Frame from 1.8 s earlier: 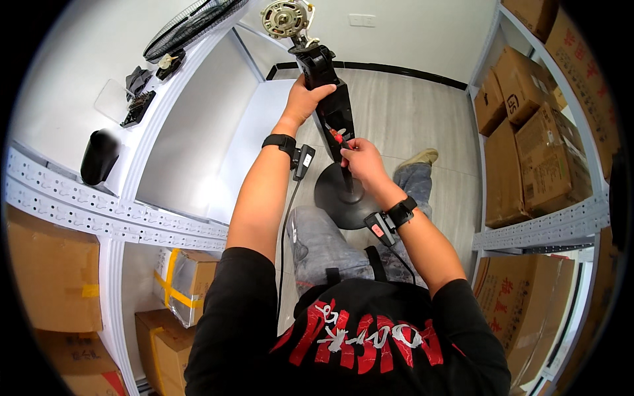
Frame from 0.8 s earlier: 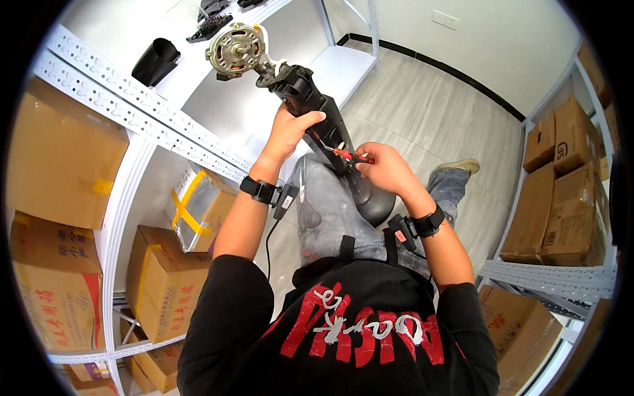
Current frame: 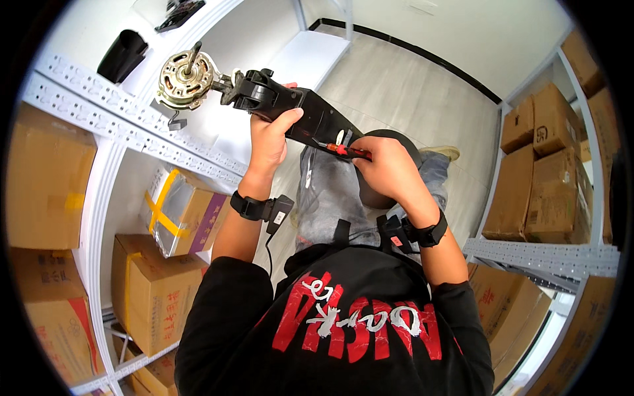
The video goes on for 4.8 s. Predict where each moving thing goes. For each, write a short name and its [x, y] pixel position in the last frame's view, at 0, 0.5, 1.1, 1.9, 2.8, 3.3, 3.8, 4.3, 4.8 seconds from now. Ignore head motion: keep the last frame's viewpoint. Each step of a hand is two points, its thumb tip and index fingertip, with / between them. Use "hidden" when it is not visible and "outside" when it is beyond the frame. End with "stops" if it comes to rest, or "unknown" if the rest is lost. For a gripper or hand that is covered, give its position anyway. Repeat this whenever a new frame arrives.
black pedestal fan stand with exposed motor: [321, 121] [277, 152] [303, 156] [312, 145] [292, 167] [296, 165] [301, 162] stops
red and black screwdriver: [345, 150] [313, 168] [338, 171] [330, 165] [303, 171] [307, 167] [315, 172] stops
left hand: [295, 110]/[290, 87] [258, 157]/[242, 134] [281, 167]/[263, 142] [275, 146]/[272, 126] [256, 184]/[252, 168] [261, 177]/[256, 156] [260, 171]/[258, 155] [259, 172]/[258, 158] [263, 170]/[261, 152]
right hand: [356, 161]/[354, 149] [329, 166]/[327, 163] [344, 171]/[345, 171] [329, 174]/[335, 162] [305, 176]/[304, 168] [308, 174]/[310, 166] [319, 178]/[316, 168] [316, 178]/[314, 169] [313, 177]/[314, 169]

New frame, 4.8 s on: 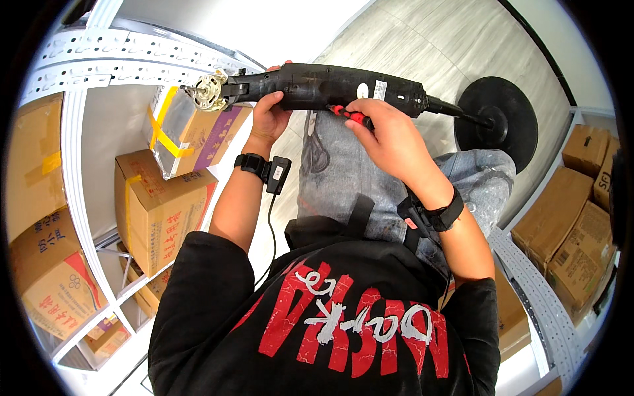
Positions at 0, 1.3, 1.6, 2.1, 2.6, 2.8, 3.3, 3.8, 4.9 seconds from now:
right hand: [350, 123]/[353, 110] [345, 116]/[357, 113] [352, 117]/[366, 115] [342, 124]/[359, 115] [345, 117]/[352, 113] [343, 116]/[357, 113] [347, 118]/[356, 111] [348, 117]/[362, 107] [355, 109]/[364, 100]

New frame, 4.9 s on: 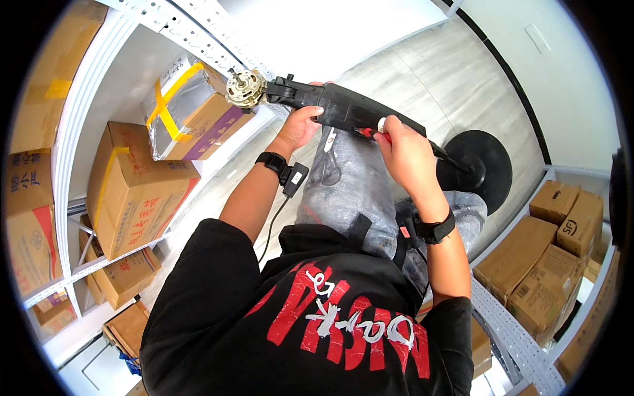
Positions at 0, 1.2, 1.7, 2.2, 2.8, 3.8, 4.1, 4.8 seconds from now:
black pedestal fan stand with exposed motor: [359, 112] [360, 113] [361, 113] [362, 113] [371, 115] [378, 116] stops
red and black screwdriver: [371, 134] [375, 134] [378, 135] [389, 136] [452, 82] hidden hidden hidden
left hand: [319, 109]/[323, 86] [319, 110]/[322, 86] [318, 110]/[322, 85] [318, 109]/[322, 85] [336, 112]/[337, 89] [351, 119]/[353, 91] stops
right hand: [378, 137]/[387, 131] [380, 139]/[388, 129] [386, 145]/[389, 134] [401, 146]/[404, 133] [474, 100]/[476, 88] unknown

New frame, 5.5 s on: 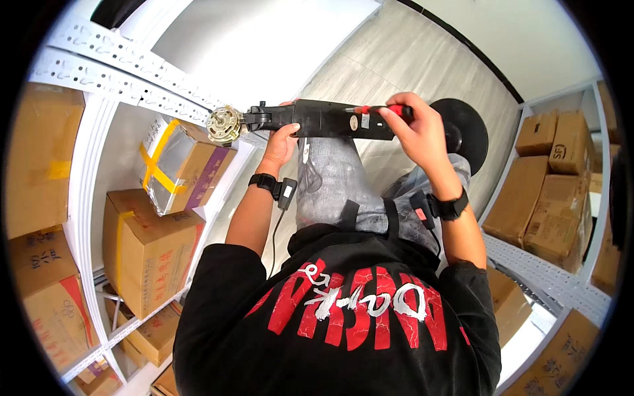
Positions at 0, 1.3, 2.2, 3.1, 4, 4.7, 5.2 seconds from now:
red and black screwdriver: [374, 110] [365, 100] [353, 110] stops
right hand: [383, 110]/[391, 105] [369, 101]/[372, 97] [357, 116]/[360, 109] [354, 113]/[357, 108] [352, 107]/[369, 114] [351, 111]/[364, 107] [354, 110]/[363, 106]

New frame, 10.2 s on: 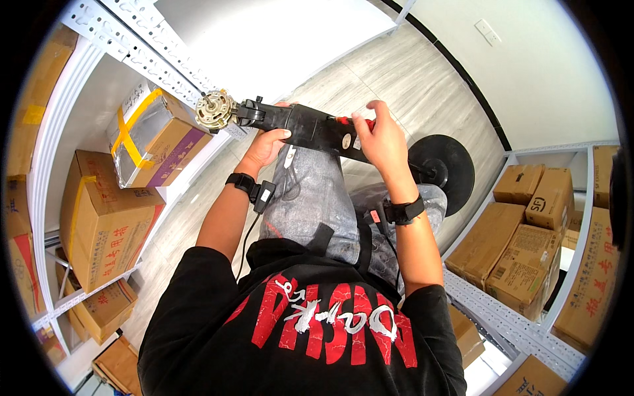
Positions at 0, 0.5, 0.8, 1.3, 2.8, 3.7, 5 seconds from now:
red and black screwdriver: [350, 121] [349, 122] [352, 121] [360, 123] hidden hidden [407, 132]
left hand: [287, 133]/[290, 105] [287, 133]/[290, 105] [288, 133]/[290, 105] [287, 133]/[290, 105] [307, 135]/[310, 110] [306, 135]/[307, 108] [275, 127]/[279, 101]
right hand: [357, 121]/[365, 111] [357, 125]/[364, 114] [360, 126]/[366, 114] [368, 127]/[375, 117] unknown

